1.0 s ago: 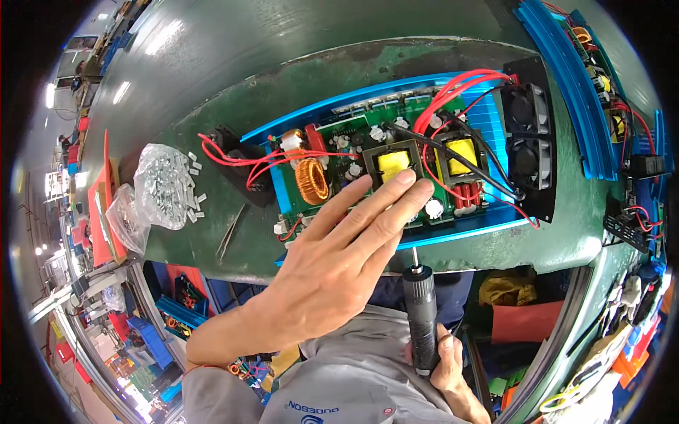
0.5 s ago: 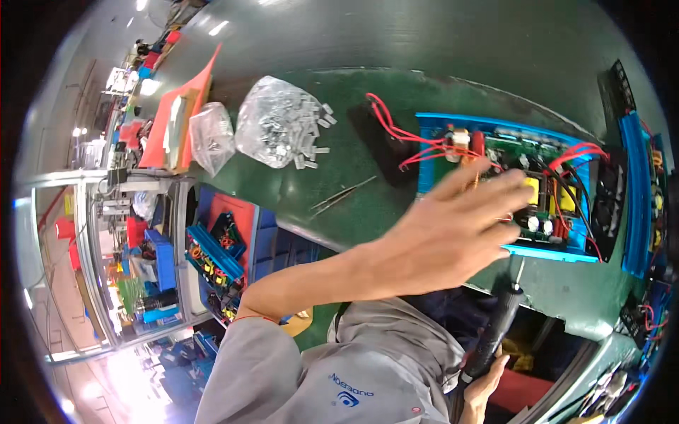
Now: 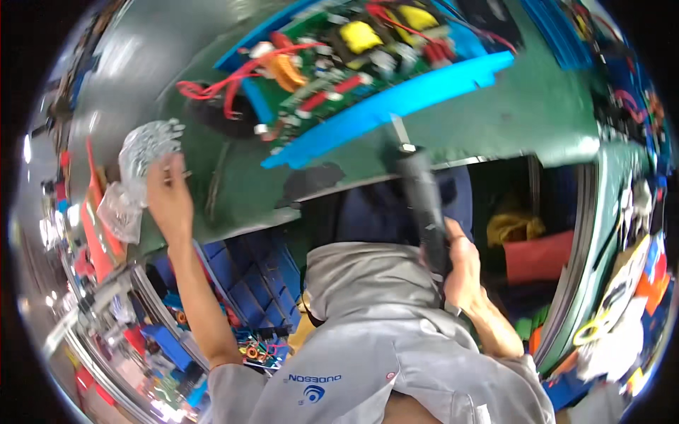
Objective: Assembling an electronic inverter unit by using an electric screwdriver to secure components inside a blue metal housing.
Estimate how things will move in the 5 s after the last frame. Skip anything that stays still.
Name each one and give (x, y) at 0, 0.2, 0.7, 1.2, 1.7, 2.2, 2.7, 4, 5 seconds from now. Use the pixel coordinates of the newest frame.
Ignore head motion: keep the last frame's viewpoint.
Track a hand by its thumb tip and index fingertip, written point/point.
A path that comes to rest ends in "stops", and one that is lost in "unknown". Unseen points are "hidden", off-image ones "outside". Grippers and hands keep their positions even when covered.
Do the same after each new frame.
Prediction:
black electric screwdriver: (423, 201) (401, 209) (391, 207) (392, 220) (407, 230) (409, 240) (407, 237) (478, 203) (392, 210)
small metal clamp plate: hidden hidden (334, 84) (346, 97) (356, 109) hidden hidden hidden hidden
left hand: (173, 159)/(172, 157) (174, 140)/(176, 135) (318, 95)/(316, 80) (323, 111)/(321, 102) (333, 124)/(330, 110) (338, 125)/(337, 111) (313, 151)/(338, 124) (447, 394)/(455, 366) (155, 128)/(153, 127)
right hand: (461, 233)/(426, 221) (437, 243)/(419, 223) (427, 239)/(410, 219) (435, 231)/(385, 243) (447, 234)/(389, 257) (445, 241)/(380, 281) (453, 240)/(385, 260) (500, 236)/(453, 221) (433, 243)/(413, 219)

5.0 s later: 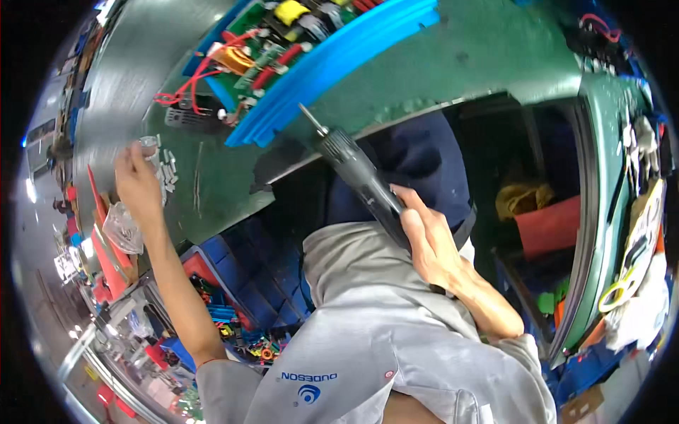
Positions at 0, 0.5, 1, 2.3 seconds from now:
black electric screwdriver: (363, 180) (340, 179) (372, 203) (422, 209)
left hand: (139, 143)/(138, 144) (225, 97)/(227, 89) (266, 113)/(262, 107) (239, 162)/(219, 127)
right hand: (411, 207)/(390, 188) (388, 205)/(373, 189) (412, 199)/(366, 230) (450, 217)/(412, 229)

